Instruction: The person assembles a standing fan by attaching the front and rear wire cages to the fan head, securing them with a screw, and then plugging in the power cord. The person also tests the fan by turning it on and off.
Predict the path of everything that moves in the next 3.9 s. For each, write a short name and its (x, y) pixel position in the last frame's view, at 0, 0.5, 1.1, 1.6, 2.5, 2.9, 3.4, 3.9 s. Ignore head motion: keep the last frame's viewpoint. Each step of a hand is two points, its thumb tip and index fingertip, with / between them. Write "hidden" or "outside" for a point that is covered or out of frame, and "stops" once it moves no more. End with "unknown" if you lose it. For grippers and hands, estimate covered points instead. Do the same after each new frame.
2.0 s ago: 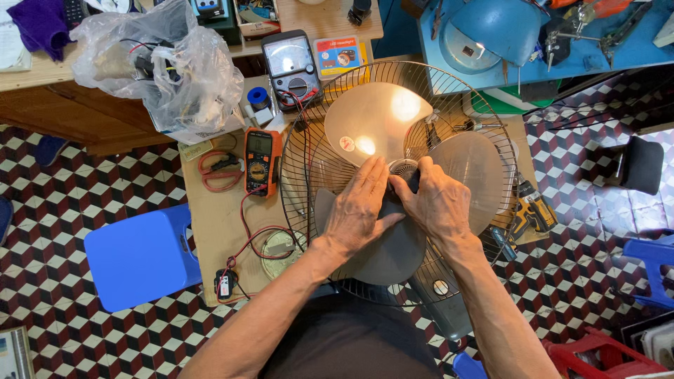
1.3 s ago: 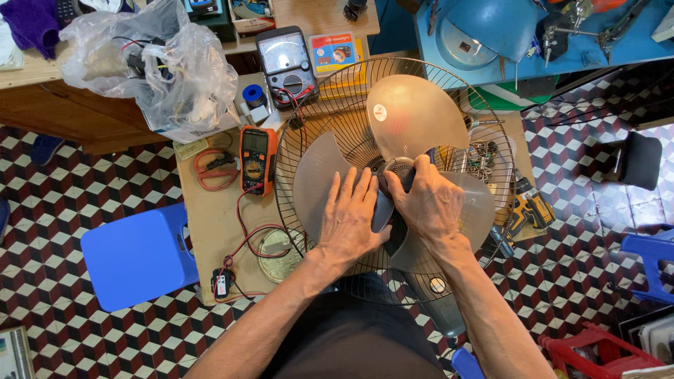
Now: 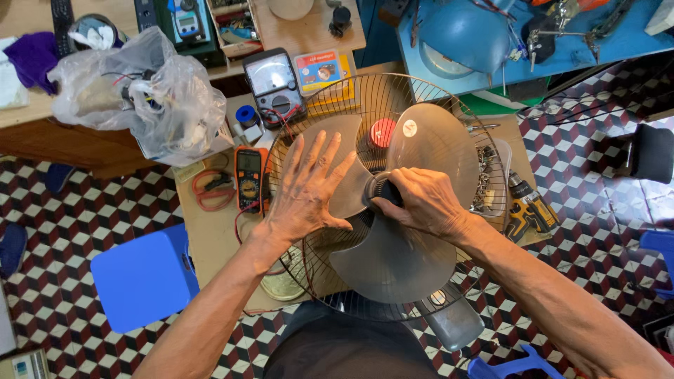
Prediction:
black wire front fan grille: hidden outside outside outside outside outside (664, 375) outside
left hand: (347, 233)/(352, 153) (419, 310)/(429, 281) outside/(540, 368) outside outside outside/(582, 378) outside outside
right hand: (376, 203)/(385, 181) (476, 266)/(499, 253) outside outside outside outside outside outside

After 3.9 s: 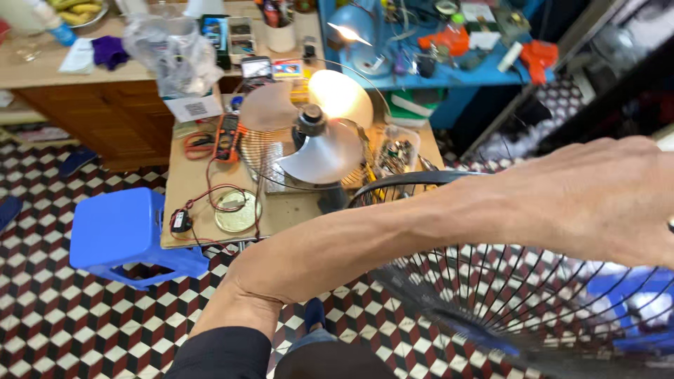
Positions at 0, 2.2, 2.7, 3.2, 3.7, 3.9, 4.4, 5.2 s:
black wire front fan grille: (505, 284) (207, 203) (191, 192) (188, 189) (181, 203) (165, 224) (175, 245) (209, 250)
left hand: outside (69, 353)/(110, 310) outside/(34, 353) outside outside outside outside (67, 232)/(59, 224)

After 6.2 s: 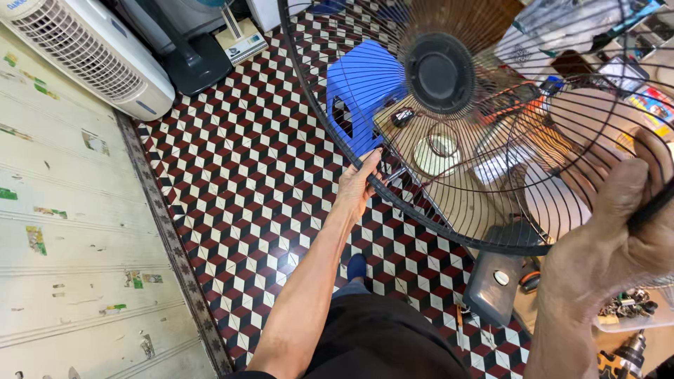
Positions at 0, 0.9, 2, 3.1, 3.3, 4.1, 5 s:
black wire front fan grille: (448, 84) (366, 126) (356, 44) (363, 54) (362, 53) (360, 44) (365, 64)
left hand: (375, 154)/(379, 154) (306, 192)/(305, 197) (316, 81)/(317, 84) (326, 85)/(321, 91) (315, 78)/(311, 81) (316, 69)/(314, 72) (349, 95)/(351, 107)
right hand: (623, 178)/(629, 147) (469, 150)/(464, 147) (373, 55)/(384, 46) (324, 72)/(332, 62) (325, 73)/(333, 63) (319, 57)/(330, 48) (393, 89)/(394, 97)

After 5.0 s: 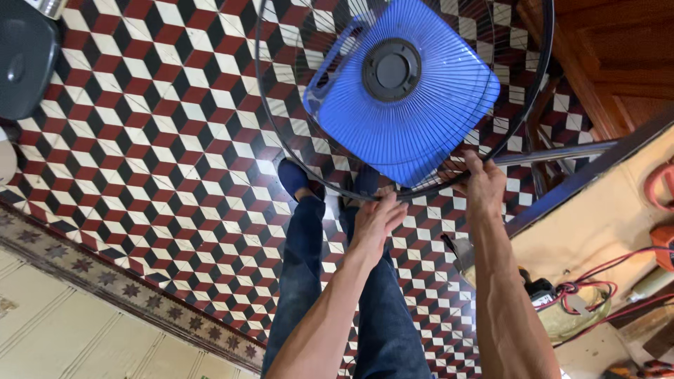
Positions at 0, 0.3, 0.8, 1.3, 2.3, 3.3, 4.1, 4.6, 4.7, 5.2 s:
black wire front fan grille: (395, 69) (399, 75) (403, 83) (403, 79) (402, 79) outside hidden outside outside outside
left hand: (391, 195)/(390, 196) (365, 194)/(367, 190) (334, 184)/(324, 174) (330, 177)/(320, 177) (383, 204)/(384, 195) outside/(421, 343) outside outside outside outside
right hand: (472, 153)/(467, 153) (442, 177)/(430, 181) (327, 121)/(340, 82) (319, 115)/(336, 74) (530, 95)/(513, 104) outside unknown

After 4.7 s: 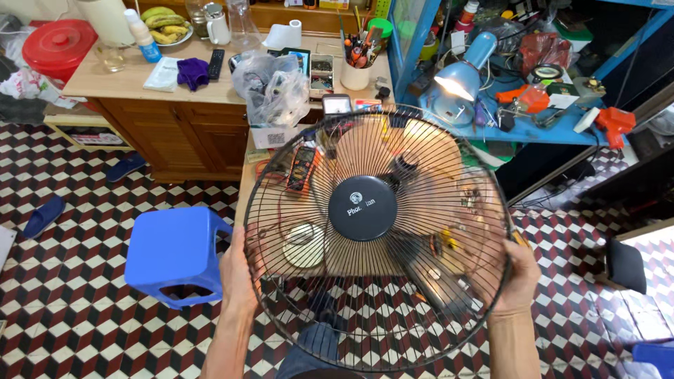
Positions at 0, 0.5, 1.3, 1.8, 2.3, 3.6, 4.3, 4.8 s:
black wire front fan grille: (371, 223) (415, 165) (406, 156) (408, 158) (407, 161) stops
left hand: (235, 226)/(259, 230) (307, 157)/(318, 173) (314, 165)/(324, 172) (324, 159)/(328, 169) (322, 156)/(316, 171) (326, 152)/(318, 160) stops
right hand: (508, 242)/(485, 213) (501, 162)/(496, 174) (478, 147)/(469, 149) (476, 145)/(468, 148) (476, 144)/(469, 150) (484, 157)/(478, 161) stops

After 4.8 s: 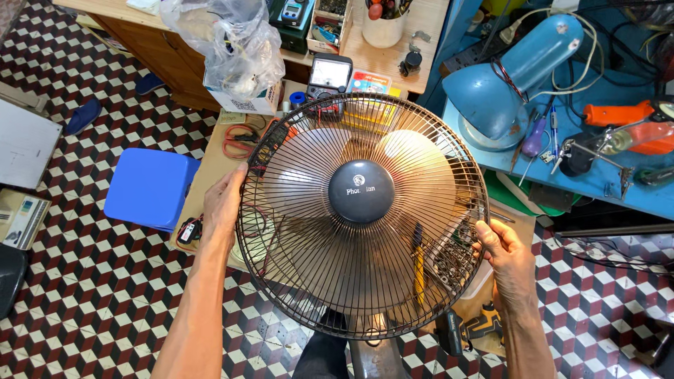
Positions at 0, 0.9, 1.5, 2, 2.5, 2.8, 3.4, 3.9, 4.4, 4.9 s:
black wire front fan grille: (361, 205) (360, 205) (362, 206) (371, 203) (372, 207) (368, 208) (371, 202) (369, 196) (370, 192) (363, 196)
left hand: (242, 167)/(249, 168) (241, 175)/(247, 178) (241, 175)/(249, 177) (249, 149)/(261, 158) (268, 132)/(273, 138) (267, 130)/(275, 138) (238, 187)/(257, 186) (234, 203)/(253, 202) (238, 242)/(249, 239) (260, 282)/(292, 261)
right hand: (482, 228)/(479, 221) (493, 218)/(495, 223) (472, 158)/(465, 161) (474, 157)/(466, 157) (457, 131)/(448, 140) (456, 133)/(448, 145) (490, 192)/(467, 192) (492, 203)/(467, 196) (484, 246)/(480, 242) (484, 255)/(456, 243)

